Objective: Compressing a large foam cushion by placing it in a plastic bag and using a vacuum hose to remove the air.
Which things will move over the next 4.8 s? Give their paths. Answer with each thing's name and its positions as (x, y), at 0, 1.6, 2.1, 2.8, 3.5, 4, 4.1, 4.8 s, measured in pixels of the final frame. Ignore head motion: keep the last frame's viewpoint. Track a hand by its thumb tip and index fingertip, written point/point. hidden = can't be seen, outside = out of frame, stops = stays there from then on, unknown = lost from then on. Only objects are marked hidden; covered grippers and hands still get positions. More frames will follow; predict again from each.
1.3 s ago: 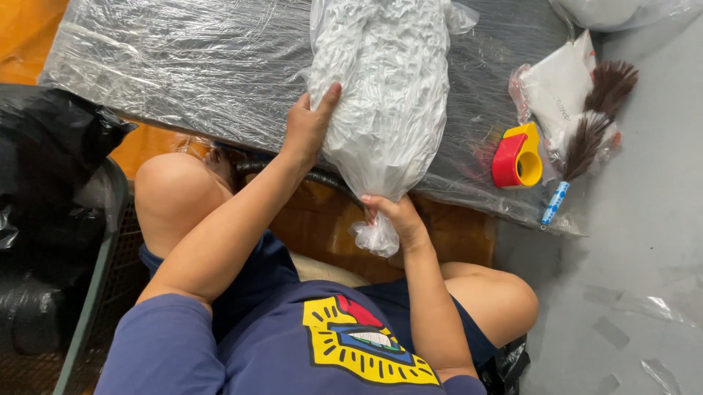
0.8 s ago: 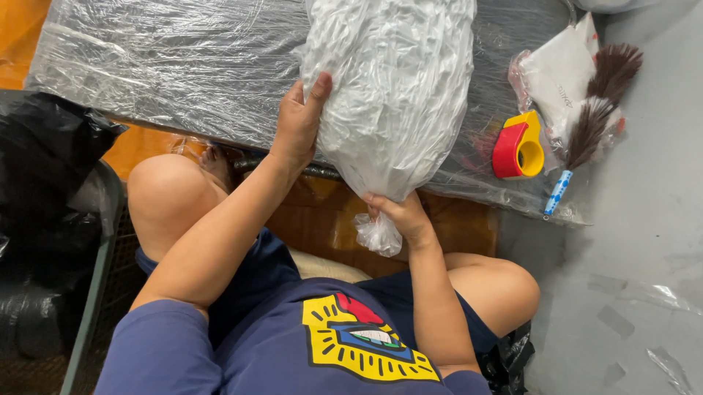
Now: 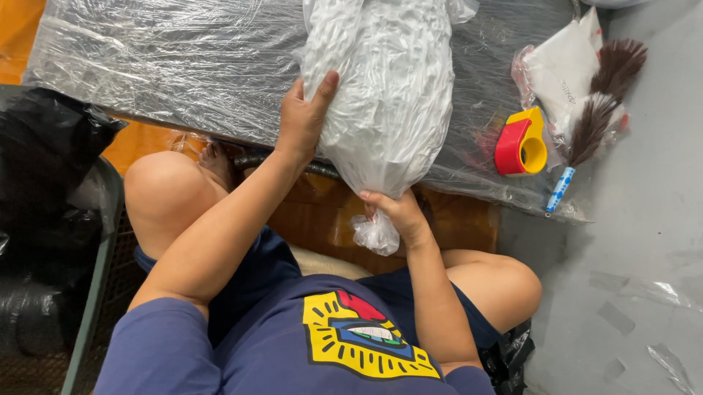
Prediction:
white foam cushion in clear plastic bag: (381, 88) (377, 75) (388, 78) (391, 73) (389, 72) (377, 67) stops
black vacuum hose with grey nozzle: (319, 168) hidden hidden hidden (379, 237) (366, 244) (364, 239) (357, 212)
left hand: (334, 77)/(331, 66) outside unknown
right hand: (361, 194)/(372, 203) (348, 196)/(349, 187) (348, 184)/(355, 191) (356, 194)/(360, 190) (362, 174)/(366, 173) (363, 152)/(360, 175) (362, 152)/(359, 170) (364, 128)/(355, 129)

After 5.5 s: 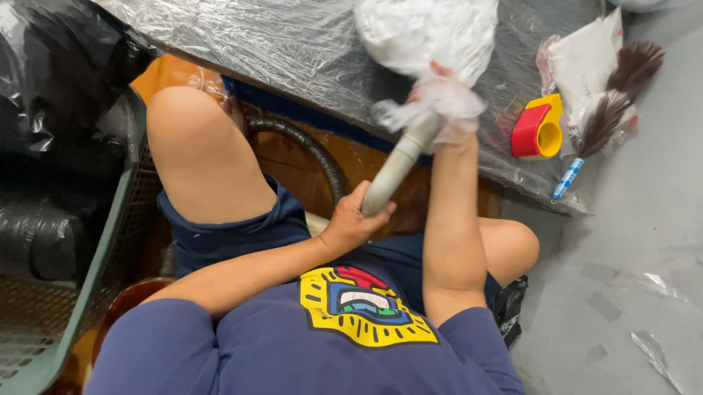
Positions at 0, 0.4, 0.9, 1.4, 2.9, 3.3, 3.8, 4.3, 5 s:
white foam cushion in clear plastic bag: (428, 33) (441, 37) (435, 43) (434, 37) (439, 28) (443, 20) (419, 42) (434, 17) outside
black vacuum hose with grey nozzle: (380, 193) (340, 174) (321, 173) (368, 152) (372, 157) (422, 171) stops
left hand: (392, 208)/(371, 207) (361, 180)/(350, 182) (345, 163)/(329, 180) (385, 137)/(379, 158) (411, 156)/(398, 160) (216, 168)/(212, 186) (167, 384)/(158, 360) (161, 387)/(161, 383) (177, 386)/(154, 391)
right hand: (436, 62)/(421, 87) (437, 77)/(429, 99) (428, 110)/(438, 112) (432, 115)/(441, 122) (438, 110)/(438, 117) (443, 113)/(446, 115) stops

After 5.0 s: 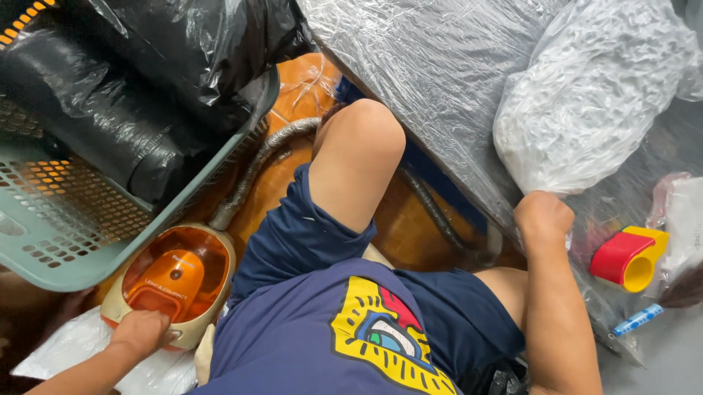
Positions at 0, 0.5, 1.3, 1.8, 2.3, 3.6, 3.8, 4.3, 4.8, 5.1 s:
white foam cushion in clear plastic bag: (588, 93) (588, 104) (587, 108) (641, 149) (612, 132) (659, 174) (576, 120) (536, 119) (543, 116) (543, 117)
left hand: (180, 335)/(160, 329) (224, 308)/(226, 301) (556, 106)/(497, 101) outside (584, 207)/(654, 201) unknown
right hand: (534, 210)/(533, 209) (532, 211)/(526, 210) (529, 205)/(519, 210) (539, 173)/(539, 200) (496, 190)/(509, 195) (607, 207)/(614, 196) (547, 201)/(550, 206) (474, 224)/(486, 218) (471, 216)/(496, 209) (470, 213)/(490, 212)

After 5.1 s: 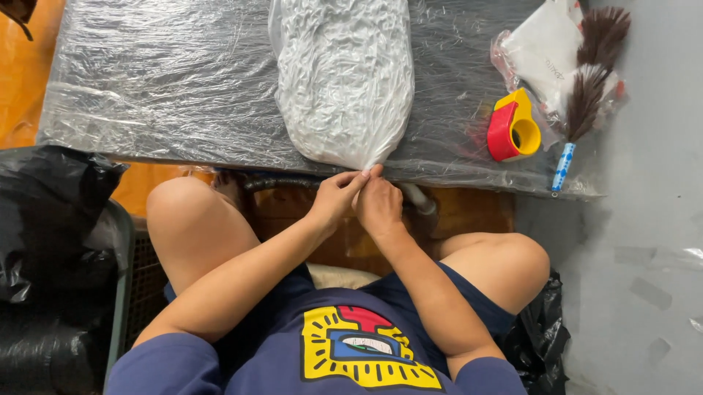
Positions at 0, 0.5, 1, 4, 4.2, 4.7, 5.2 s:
white foam cushion in clear plastic bag: (344, 77) (343, 88) (357, 100) (328, 89) (340, 106) (342, 112) (343, 115)
strip of clear tape: hidden hidden hidden hidden (495, 171) (382, 182) (376, 187)
left hand: (369, 170)/(366, 173) (366, 179)/(365, 174) (358, 179)/(355, 177) (359, 177)/(362, 178) (364, 177)/(370, 178) (337, 168)/(371, 173) (355, 167)/(366, 171)
right hand: (359, 188)/(377, 174) (361, 191)/(365, 184) (353, 206)/(370, 174) outside (496, 194)/(494, 197) (383, 186)/(391, 181) (386, 184)/(392, 179)

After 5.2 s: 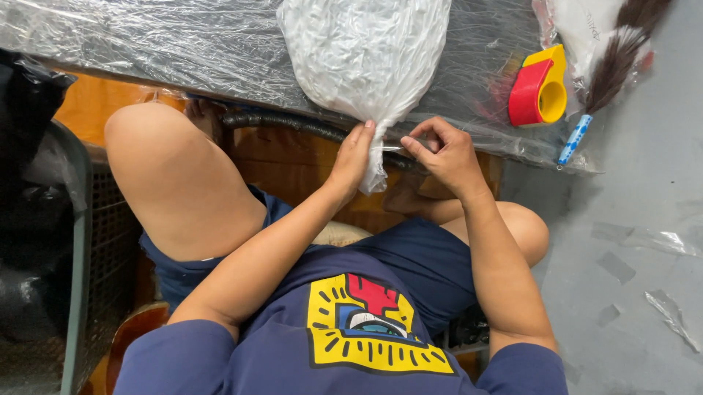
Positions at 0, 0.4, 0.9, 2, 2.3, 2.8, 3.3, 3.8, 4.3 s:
white foam cushion in clear plastic bag: (365, 49) (364, 54) (369, 56) (367, 59) (365, 57) (370, 52) (371, 52) (365, 62) (368, 70)
strip of clear tape: (393, 145) (398, 140) (398, 148) (346, 143) (332, 144) (329, 120) (292, 147) (350, 191) (413, 158)
left hand: (373, 119)/(380, 123) (370, 126)/(374, 139) (371, 125)/(378, 140) (365, 139)/(382, 163) (362, 141)/(381, 156) (371, 143)/(385, 152) (362, 145)/(369, 141) (392, 185)/(387, 156) (384, 162)/(393, 166)
right hand: (405, 142)/(413, 137) (418, 136)/(415, 143) (416, 154)/(410, 154) (355, 134)/(320, 130) (321, 152)/(308, 151) (345, 152)/(351, 120) (319, 137)/(315, 130) (358, 177)/(351, 179) (446, 159)/(443, 151)

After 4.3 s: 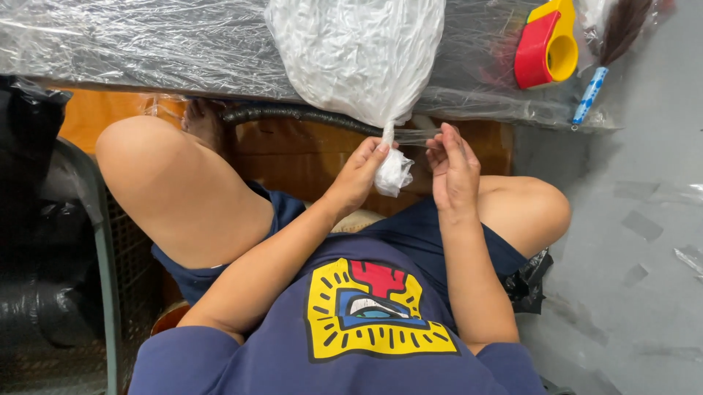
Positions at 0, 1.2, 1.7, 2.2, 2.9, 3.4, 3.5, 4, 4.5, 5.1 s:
strip of clear tape: (414, 136) (357, 143) (331, 149) (424, 144) (416, 148) stops
left hand: (385, 144)/(395, 146) (388, 147)/(389, 137) (391, 152)/(388, 133) (387, 149)/(394, 144) (384, 149)/(393, 151) stops
right hand: (449, 134)/(445, 126) (434, 125)/(426, 129) (347, 141)/(348, 131) (440, 143)/(434, 143) (429, 154)/(439, 136) (440, 141)/(434, 138) (443, 139)/(436, 137) (453, 143)/(455, 138) (446, 150)/(438, 138) (429, 157)/(432, 140)

